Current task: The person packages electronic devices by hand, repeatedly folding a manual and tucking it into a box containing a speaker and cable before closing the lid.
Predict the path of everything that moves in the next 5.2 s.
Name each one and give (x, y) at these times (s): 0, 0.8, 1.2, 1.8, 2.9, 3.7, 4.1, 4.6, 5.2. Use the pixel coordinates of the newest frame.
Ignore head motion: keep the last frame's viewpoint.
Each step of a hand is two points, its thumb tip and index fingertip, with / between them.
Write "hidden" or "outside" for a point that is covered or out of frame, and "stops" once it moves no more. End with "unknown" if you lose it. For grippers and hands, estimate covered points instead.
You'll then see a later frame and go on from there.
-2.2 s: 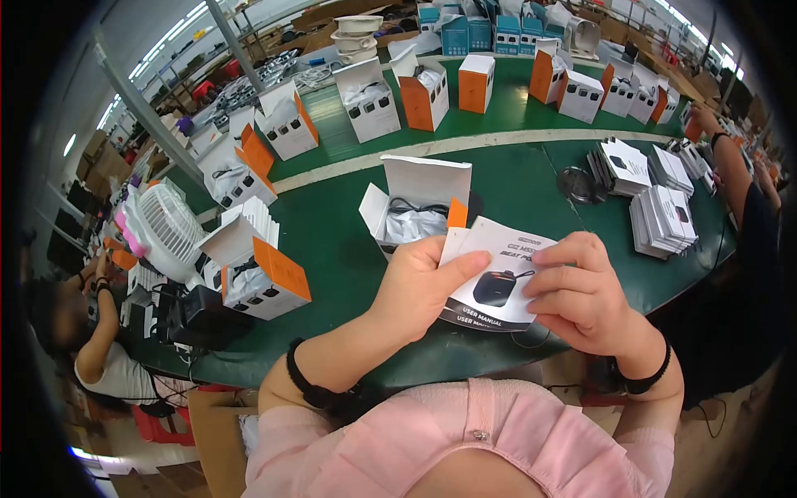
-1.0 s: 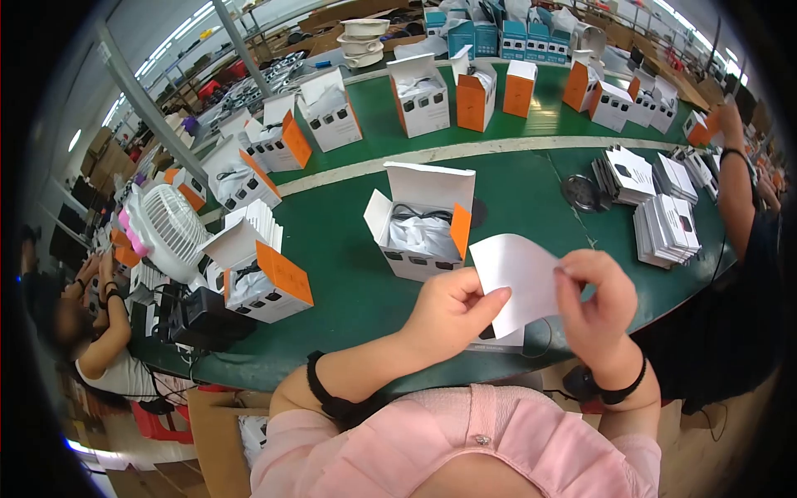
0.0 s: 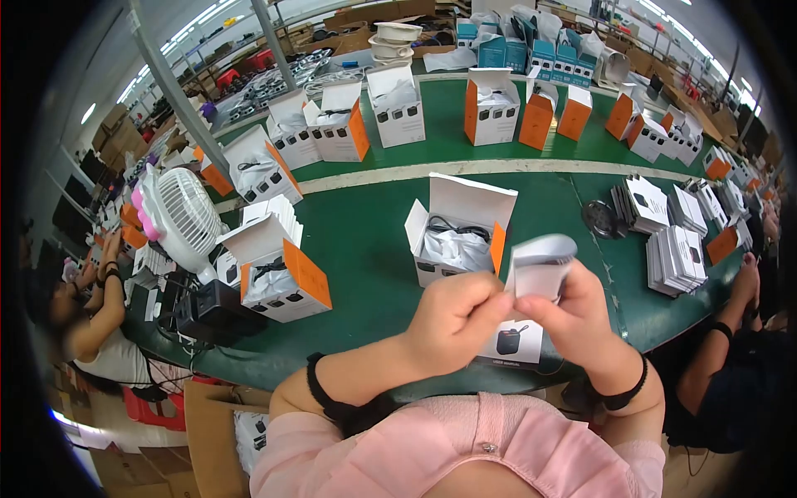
white and orange speaker box: (458, 243) (450, 242) (440, 240) (435, 239) (428, 234) (422, 243) (423, 252) (418, 248) (413, 243)
white user manual: (539, 271) (454, 206) (442, 221) hidden hidden hidden hidden hidden hidden
left hand: (512, 310)/(503, 303) (454, 284)/(459, 242) (450, 277)/(452, 237) (450, 277)/(452, 252) (445, 279)/(445, 246) (407, 236)/(393, 195) (420, 240)/(416, 209) (403, 251)/(415, 224) (399, 266)/(412, 229)
right hand: (512, 307)/(518, 271) (493, 221)/(491, 210) (485, 231)/(478, 224) (467, 255)/(460, 240) (450, 229)/(450, 222) (467, 254)/(457, 202) (455, 264)/(432, 229) (456, 256)/(434, 231) (461, 275)/(426, 242)

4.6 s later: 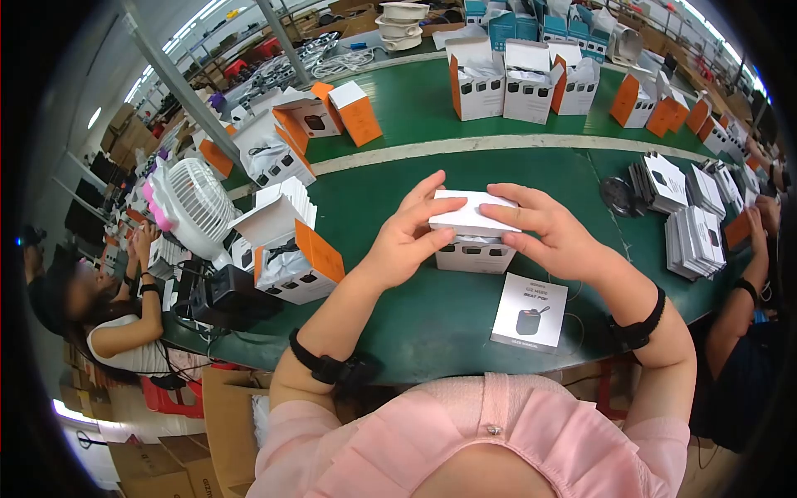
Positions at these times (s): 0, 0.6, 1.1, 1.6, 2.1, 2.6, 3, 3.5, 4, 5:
white and orange speaker box: (473, 232) (469, 225) (488, 185) (480, 90) (568, 98) stops
white and orange speaker box: (284, 124) (284, 124) (284, 124) (284, 124) (284, 124) (284, 124) (284, 124) (394, 94) (466, 138) (489, 260)
white user manual: (529, 312) (529, 312) (529, 312) (536, 289) (587, 215) (548, 244) (551, 256) (541, 218) (574, 194) (488, 214)
left hand: (447, 234)/(460, 202) (441, 250)/(457, 209) (480, 194)/(465, 149) (486, 93)/(460, 72) (563, 224)/(566, 213) (523, 225)/(531, 218) (540, 251)/(537, 215) (394, 116)/(382, 97) (446, 146)/(441, 139) (482, 307)/(478, 280)
right hand: (508, 239)/(484, 211) (510, 260)/(475, 224) (557, 291)/(547, 247) (549, 337)/(545, 303) (602, 226)/(591, 217) (566, 276)/(557, 251) (562, 250)/(558, 240) (549, 231)/(542, 229) (575, 213)/(572, 208) (541, 237)/(542, 233)

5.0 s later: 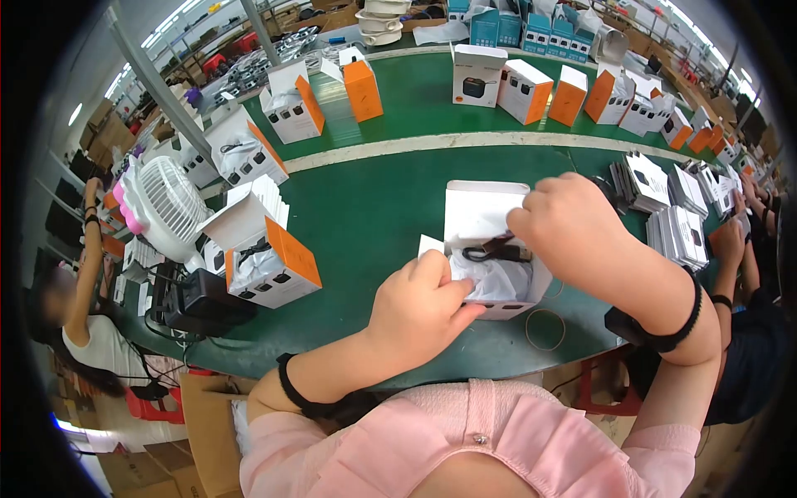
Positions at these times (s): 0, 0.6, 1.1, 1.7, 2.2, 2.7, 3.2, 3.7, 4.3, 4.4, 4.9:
white and orange speaker box: (492, 268) (490, 266) (488, 268) (492, 263) (495, 268) (492, 268) (501, 284) (498, 279) (506, 276) (507, 274) (476, 107)
white user manual: (488, 217) (487, 235) hidden hidden hidden hidden hidden hidden hidden hidden hidden
white user manual: hidden hidden hidden hidden hidden hidden hidden hidden (675, 176) (675, 176) (649, 172)
left hand: (474, 313)/(470, 285) (464, 307)/(463, 296) (465, 312)/(467, 299) (471, 316)/(463, 304) (474, 317)/(464, 305) (393, 289)/(365, 242) (457, 300)/(494, 261) (467, 293)/(493, 260) (472, 314)/(496, 256) (482, 309)/(498, 242) (478, 101)/(447, 91)
right hand: (537, 240)/(538, 236) (527, 245)/(506, 226) (536, 281)/(538, 276) (537, 262)/(532, 255) (542, 269)/(541, 267) (570, 257)/(567, 204) (532, 307)/(502, 274) (526, 305)/(501, 273) (522, 332)/(507, 277) (550, 310)/(541, 245) (647, 192)/(647, 198)

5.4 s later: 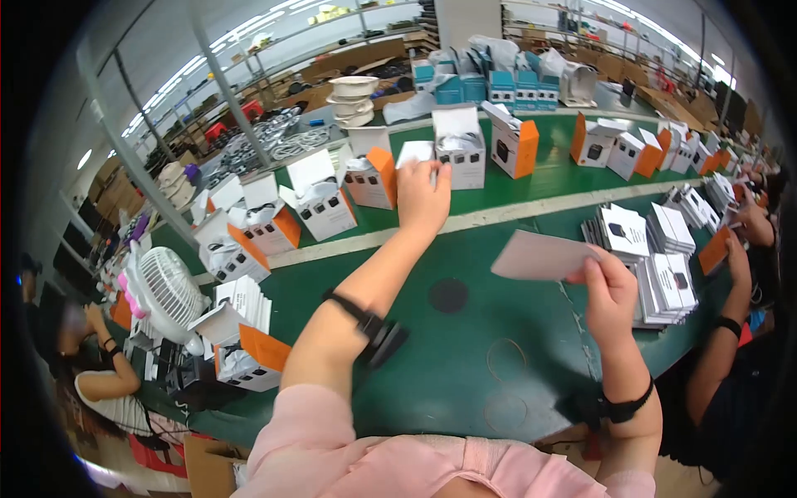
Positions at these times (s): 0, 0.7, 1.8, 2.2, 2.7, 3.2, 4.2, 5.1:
white and orange speaker box: (416, 162) (483, 185) stops
white and orange speaker box: (324, 205) (324, 205) (324, 205) (371, 193) (400, 220) (456, 300) (453, 303) (442, 301)
white user manual: (543, 256) (479, 260) (441, 254) (442, 272) (488, 230) (495, 282) (457, 287) hidden
left hand: (450, 167)/(415, 149) (478, 245)/(488, 224) (436, 259)/(439, 245) (353, 179)/(338, 165) (394, 188)/(386, 154) (430, 287)/(434, 253) (438, 333)/(440, 310) (430, 332)/(440, 306)
right hand: (585, 261)/(577, 247) (506, 277)/(504, 218) (467, 266)/(465, 237) (469, 282)/(471, 275) (510, 242)/(507, 231) (530, 285)/(525, 276) (500, 302)/(502, 301) (472, 313)/(471, 309)

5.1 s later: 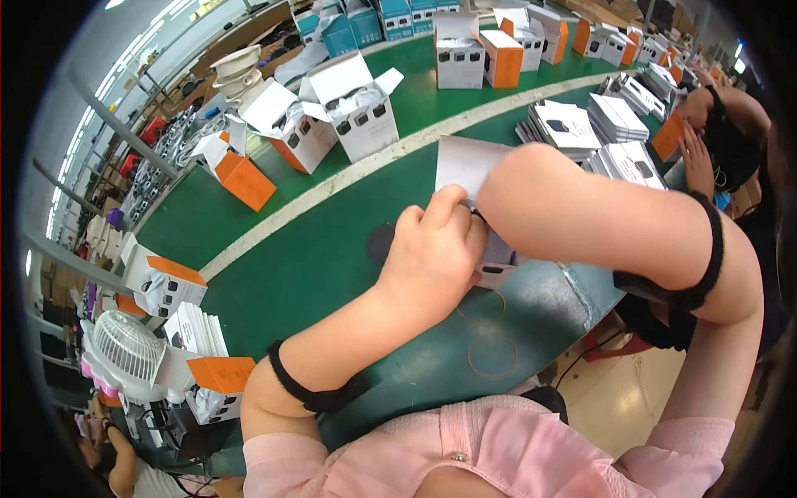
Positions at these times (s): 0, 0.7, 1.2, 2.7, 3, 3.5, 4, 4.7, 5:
white and orange speaker box: (483, 224) (476, 226) (454, 241) (401, 283) (386, 283) (336, 260) (238, 172) (211, 198) (211, 198)
white user manual: hidden hidden hidden hidden hidden (505, 144) (453, 152) (345, 318) (330, 316)
left hand: (469, 274)/(478, 234) (463, 277)/(469, 233) (382, 216)/(368, 181) (374, 279)/(399, 251) (364, 285)/(391, 261) (337, 268)/(327, 216) (243, 168)/(220, 164) (289, 302)/(302, 277) (275, 316)/(292, 299)
right hand: (525, 229)/(521, 224) (498, 216)/(494, 212) (536, 198)/(530, 165) (437, 311)/(395, 276) (416, 310)/(378, 277) (474, 185)/(487, 145) (474, 165)/(472, 157) (360, 329)/(367, 321) (350, 321)/(349, 318)

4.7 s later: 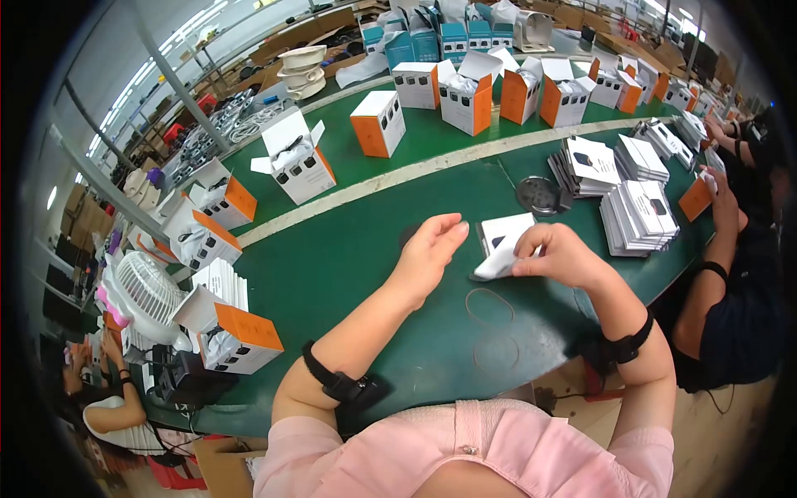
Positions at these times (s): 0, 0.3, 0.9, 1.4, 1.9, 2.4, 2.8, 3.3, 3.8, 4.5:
white and orange speaker box: (299, 166) (299, 166) (299, 166) (299, 166) (299, 166) (299, 166) (299, 166) (336, 147) (277, 193) (230, 312)
white user manual: (501, 261) (506, 246) (472, 307) (424, 270) (402, 249) (379, 250) (364, 236) (393, 237) (367, 275) (280, 320)
left hand: (465, 228)/(460, 218) (440, 243)/(446, 237) (412, 251)/(411, 223) (394, 272)/(409, 279) (391, 300)/(409, 271) (388, 261)/(392, 262) (377, 248)/(383, 237) (308, 136)/(295, 147) (250, 189)/(257, 192) (255, 331)/(238, 289)
right hand: (516, 272)/(524, 264) (527, 251)/(532, 244) (486, 266)/(493, 268) (435, 265)/(438, 257) (385, 286)/(396, 243) (381, 300)/(375, 248) (374, 298)/(378, 239) (401, 242)/(397, 241) (372, 257)/(372, 277) (284, 308)/(279, 295)

